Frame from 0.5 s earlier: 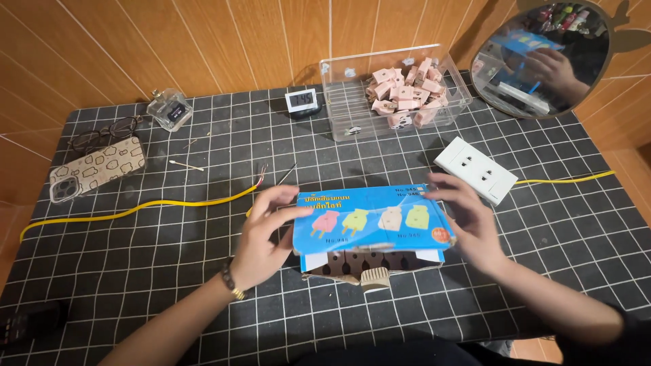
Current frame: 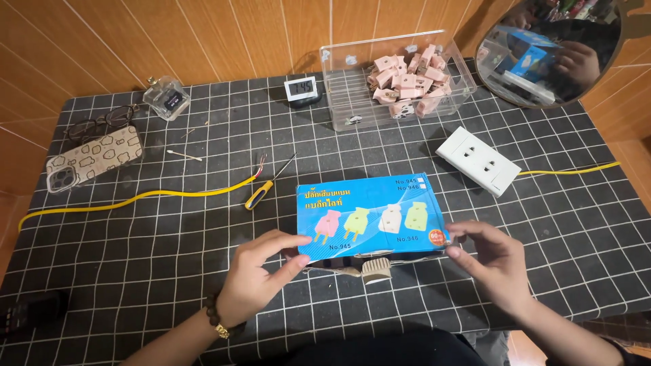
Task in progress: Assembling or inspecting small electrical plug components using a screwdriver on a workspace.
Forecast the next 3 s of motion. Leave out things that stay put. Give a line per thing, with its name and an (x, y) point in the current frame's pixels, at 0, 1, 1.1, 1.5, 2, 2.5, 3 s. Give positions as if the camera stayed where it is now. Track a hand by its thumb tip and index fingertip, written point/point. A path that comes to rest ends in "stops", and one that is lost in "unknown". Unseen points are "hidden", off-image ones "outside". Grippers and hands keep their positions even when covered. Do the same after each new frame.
left hand: (306, 261)/(309, 241) (324, 265)/(317, 259) (335, 271)/(324, 261) (382, 290)/(369, 270) (375, 267)/(364, 267) (380, 282)/(366, 272) (374, 257)/(369, 258)
right hand: (450, 250)/(448, 227) (433, 262)/(436, 249) (426, 266)/(429, 249) (385, 280)/(390, 258) (384, 270)/(392, 255) (394, 276)/(395, 272) (385, 265)/(390, 250)

